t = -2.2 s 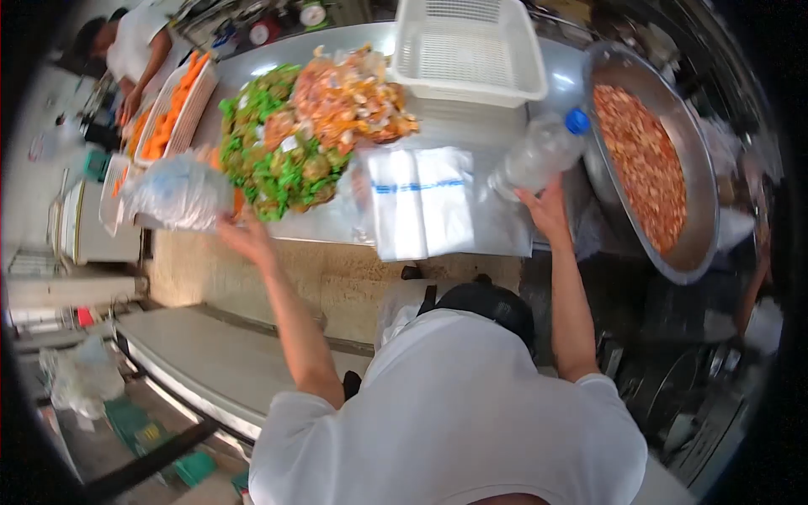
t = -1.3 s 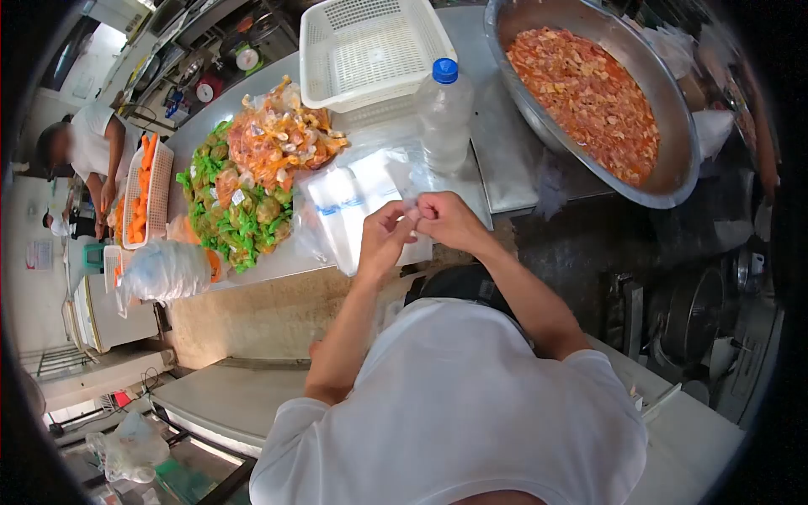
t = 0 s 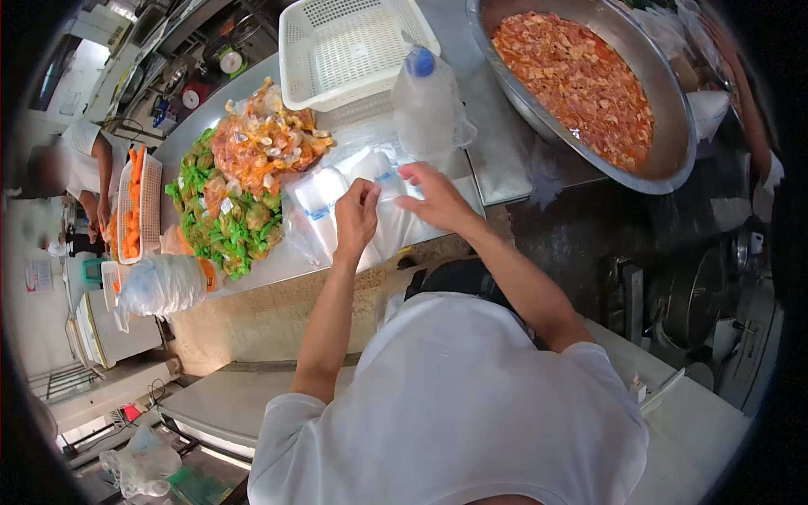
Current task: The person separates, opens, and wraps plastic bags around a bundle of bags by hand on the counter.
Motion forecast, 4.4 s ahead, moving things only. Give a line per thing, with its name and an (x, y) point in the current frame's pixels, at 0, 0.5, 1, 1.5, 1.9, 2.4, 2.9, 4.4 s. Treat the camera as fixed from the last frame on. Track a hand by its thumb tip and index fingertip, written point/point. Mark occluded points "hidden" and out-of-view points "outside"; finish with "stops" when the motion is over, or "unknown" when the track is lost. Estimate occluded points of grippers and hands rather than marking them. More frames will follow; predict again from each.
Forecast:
clear plastic bag with blue print: (388, 196) (428, 166) (444, 121) (503, 155) (425, 111) (428, 104) hidden hidden
clear plastic bag with blue print: hidden hidden hidden hidden hidden (394, 209) (411, 72) (422, 103)
left hand: (375, 187)/(371, 192) (344, 190)/(359, 188) (367, 160)/(375, 147) (406, 199)/(426, 171) (409, 168)/(403, 163) (419, 203)/(426, 203) (378, 79)/(370, 52) (420, 193)/(429, 189)
right hand: (401, 191)/(406, 183) (497, 127)/(504, 134) (536, 137)/(556, 155) (573, 122)/(598, 111) (469, 137)/(464, 133) (425, 209)/(439, 208) (524, 142)/(557, 112) (437, 202)/(457, 202)

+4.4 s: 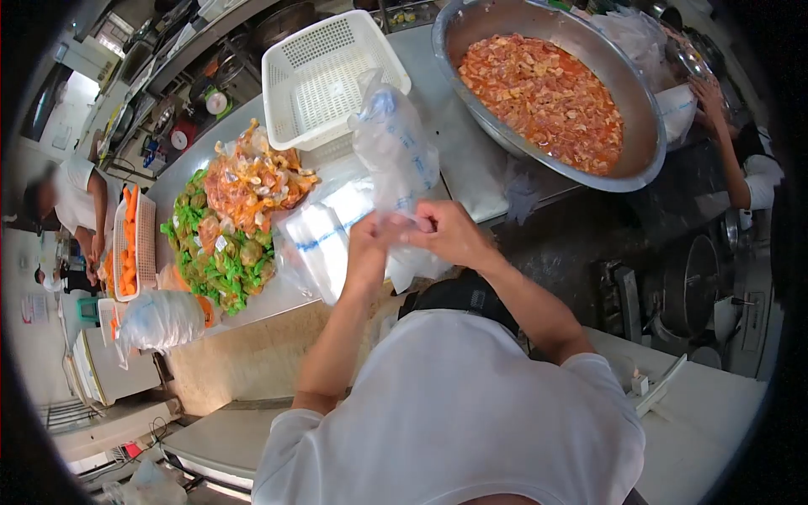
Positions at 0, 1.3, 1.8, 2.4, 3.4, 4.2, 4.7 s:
clear plastic bag with blue print: (409, 240) (396, 146) hidden hidden hidden hidden hidden
clear plastic bag with blue print: hidden (408, 230) (393, 141) (398, 143) hidden hidden hidden
clear plastic bag with blue print: hidden hidden hidden (373, 232) (418, 194) (393, 145) (393, 145)
left hand: (397, 219)/(407, 214) (350, 218)/(368, 217) (368, 176)/(365, 175) (370, 230)/(365, 236) (347, 208)/(380, 211) (369, 227)/(361, 231) (367, 236)/(362, 232)
right hand: (414, 226)/(433, 224) (432, 212)/(450, 218) (438, 166)/(433, 160) (384, 240)/(388, 231) (469, 157)/(487, 164) (461, 180)/(454, 172) (388, 244)/(393, 240)

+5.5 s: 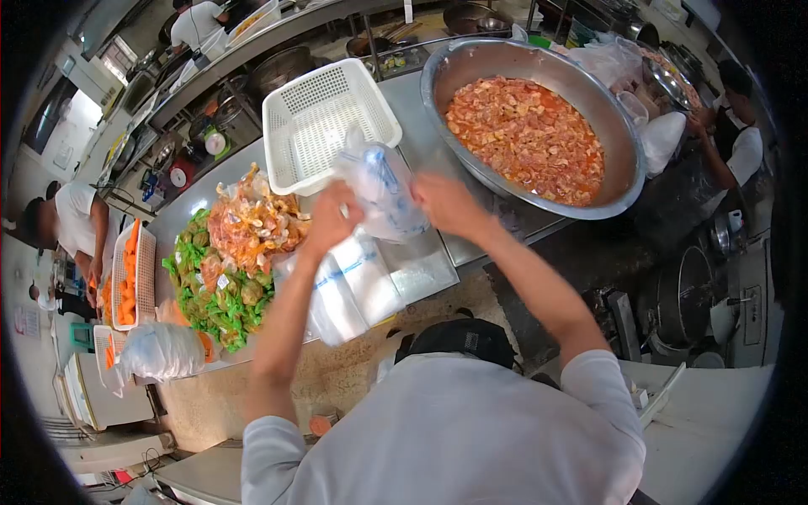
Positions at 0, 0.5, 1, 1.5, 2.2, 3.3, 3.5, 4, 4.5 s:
clear plastic bag with blue print: hidden (369, 276) (395, 290) (413, 270) (381, 204) hidden hidden hidden hidden
clear plastic bag with blue print: hidden hidden hidden hidden hidden (350, 117) (383, 192) (377, 187) (377, 187)
clear plastic bag with blue print: hidden hidden hidden hidden hidden (447, 263) (447, 263) (474, 237) (434, 235)
left hand: (359, 218)/(354, 218) (357, 270)/(356, 277) (368, 265)/(375, 259) (377, 274)/(394, 259) (359, 234)/(363, 235) (340, 175)/(327, 167) (364, 227)/(359, 224) (432, 264)/(430, 264) (396, 266)/(399, 271)
right hand: (430, 200)/(421, 197) (405, 279)/(406, 274) (393, 296)/(411, 287) (445, 228)/(461, 231) (434, 219)/(430, 212) (418, 185)/(419, 178) (427, 211)/(422, 207) (492, 250)/(495, 255) (489, 189)/(513, 191)

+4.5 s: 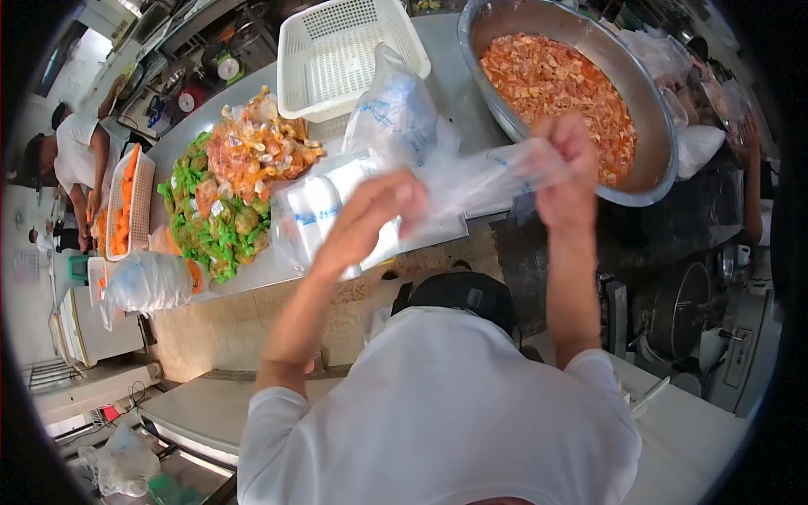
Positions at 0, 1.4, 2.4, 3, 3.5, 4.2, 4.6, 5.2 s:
clear plastic bag with blue print: (480, 179) (392, 108) hidden hidden hidden hidden hidden hidden
clear plastic bag with blue print: hidden (432, 181) (399, 123) hidden hidden hidden hidden hidden
clear plastic bag with blue print: hidden hidden (372, 213) (445, 122) (405, 128) (407, 116) hidden hidden
clear plastic bag with blue print: hidden hidden hidden hidden (336, 133) (372, 194) (406, 160) (472, 108)
left hand: (409, 209)/(411, 215) (333, 182)/(364, 199) (365, 211)/(359, 213) (335, 176)/(358, 173) (374, 171)/(375, 174) (332, 198)/(343, 187) (414, 188)/(409, 187) (391, 170)/(388, 180)
right hand: (533, 142)/(558, 150) (481, 124)/(503, 142) (381, 215)/(386, 211) (526, 74)/(554, 79) (456, 164)/(448, 156) (437, 175)/(459, 189) (408, 219)/(419, 196) (552, 96)/(569, 84)

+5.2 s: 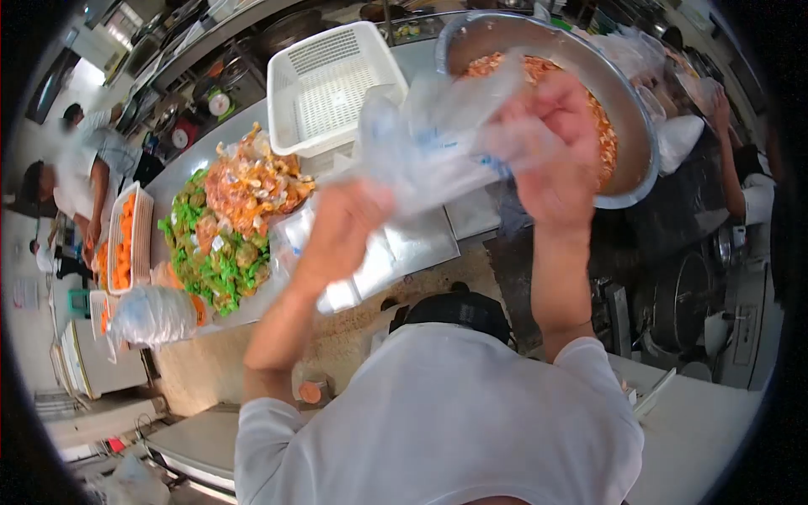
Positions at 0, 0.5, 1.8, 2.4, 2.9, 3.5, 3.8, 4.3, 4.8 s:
clear plastic bag with blue print: (442, 139) (391, 163) hidden hidden hidden hidden hidden hidden hidden
clear plastic bag with blue print: hidden (321, 176) (387, 164) (388, 160) (388, 160) (388, 160) (388, 160) hidden hidden
clear plastic bag with blue print: hidden hidden hidden (354, 241) (368, 259) (398, 281) (392, 272) (345, 155) (376, 168)
left hand: (377, 200)/(375, 209) (368, 203)/(371, 201) (374, 196)/(369, 192) (361, 246)/(360, 250) (378, 252)/(382, 254) (396, 251)/(395, 246) (386, 256)/(388, 253) (379, 221)/(366, 195) (358, 191)/(356, 178)
right hand: (509, 121)/(524, 107) (442, 190)/(437, 180) (433, 181)/(422, 169) (372, 248)/(376, 237) (383, 267)/(397, 261) (395, 266)/(410, 263) (405, 268)/(421, 266) (493, 222)/(507, 186) (439, 174)/(434, 165)

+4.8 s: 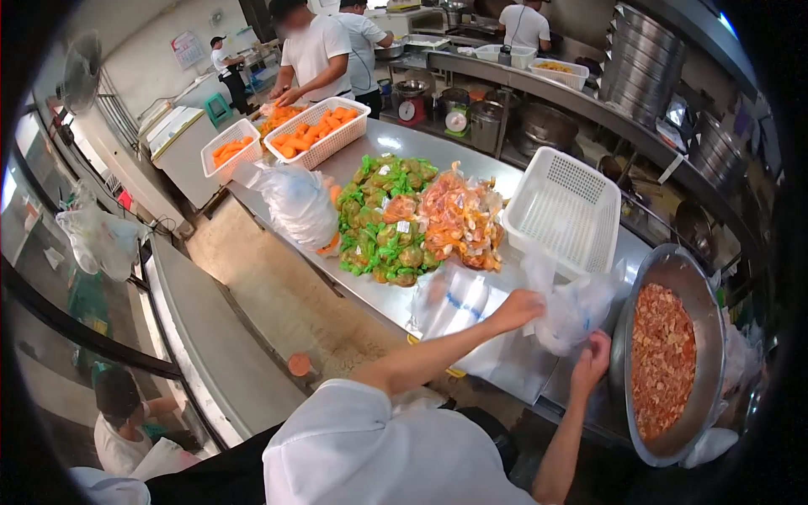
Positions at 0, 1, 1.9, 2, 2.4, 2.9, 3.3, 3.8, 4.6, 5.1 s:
clear plastic bag with blue print: (571, 312) (588, 308) (588, 308) (588, 308) hidden hidden hidden hidden hidden hidden
clear plastic bag with blue print: hidden (523, 353) (543, 382) (582, 370) (568, 309) (570, 312) (570, 312) (570, 312) hidden hidden
clear plastic bag with blue print: hidden hidden hidden hidden hidden (527, 365) (511, 379) (552, 379) (575, 312) (580, 306)
left hand: (540, 310)/(543, 300) (505, 326)/(507, 332) (533, 375)/(534, 384) (554, 356)/(540, 365) (555, 327)/(561, 317) (520, 371)/(516, 367) (512, 373)/(503, 368) (534, 352)/(536, 363) (540, 325)/(544, 309) (495, 334)/(487, 335)
right hand: (586, 347)/(590, 339) (540, 366)/(540, 370) (581, 373)/(585, 375) (626, 378)/(631, 378) (582, 346)/(585, 343) (525, 372)/(532, 374) (526, 380)/(528, 383) (572, 374)/(573, 388) (580, 355)/(580, 349) (507, 365)/(509, 363)

